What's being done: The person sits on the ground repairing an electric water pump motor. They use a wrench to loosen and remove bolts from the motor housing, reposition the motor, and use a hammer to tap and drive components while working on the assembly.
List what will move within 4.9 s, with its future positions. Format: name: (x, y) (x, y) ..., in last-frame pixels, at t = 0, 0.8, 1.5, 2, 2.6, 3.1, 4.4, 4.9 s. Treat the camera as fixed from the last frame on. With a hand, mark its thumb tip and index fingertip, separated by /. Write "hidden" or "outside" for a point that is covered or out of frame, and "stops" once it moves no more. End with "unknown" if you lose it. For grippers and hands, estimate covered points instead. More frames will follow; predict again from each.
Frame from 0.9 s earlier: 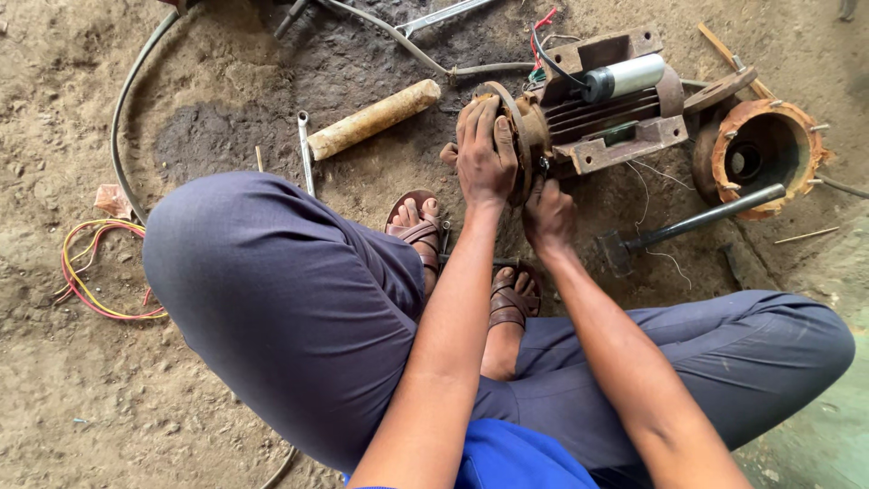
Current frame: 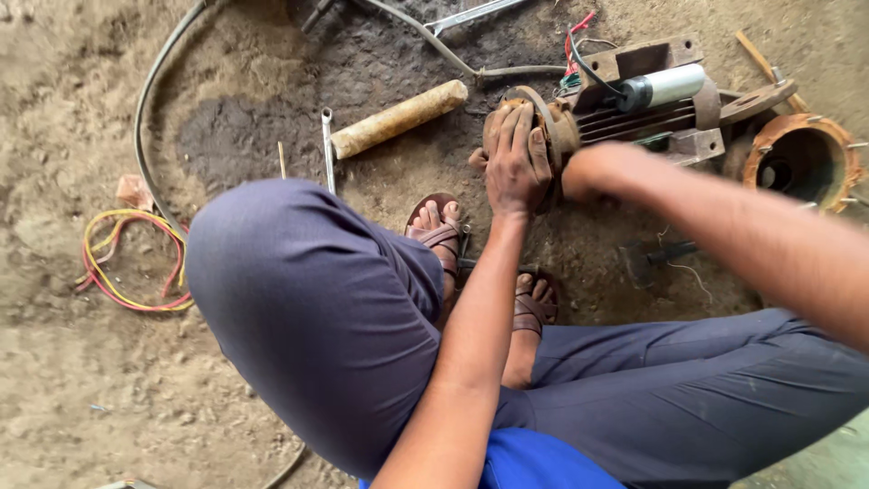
small metal wrench: hidden (554, 200) (563, 179) (567, 180) (562, 185) (570, 181) (572, 174) (572, 168)
right hand: (580, 193)/(586, 198) (554, 212)/(561, 220) (557, 185)/(560, 206) (566, 190)/(570, 204) (556, 176)/(547, 207) (570, 191)/(576, 207) (564, 175)/(575, 184) (573, 174)/(580, 181)

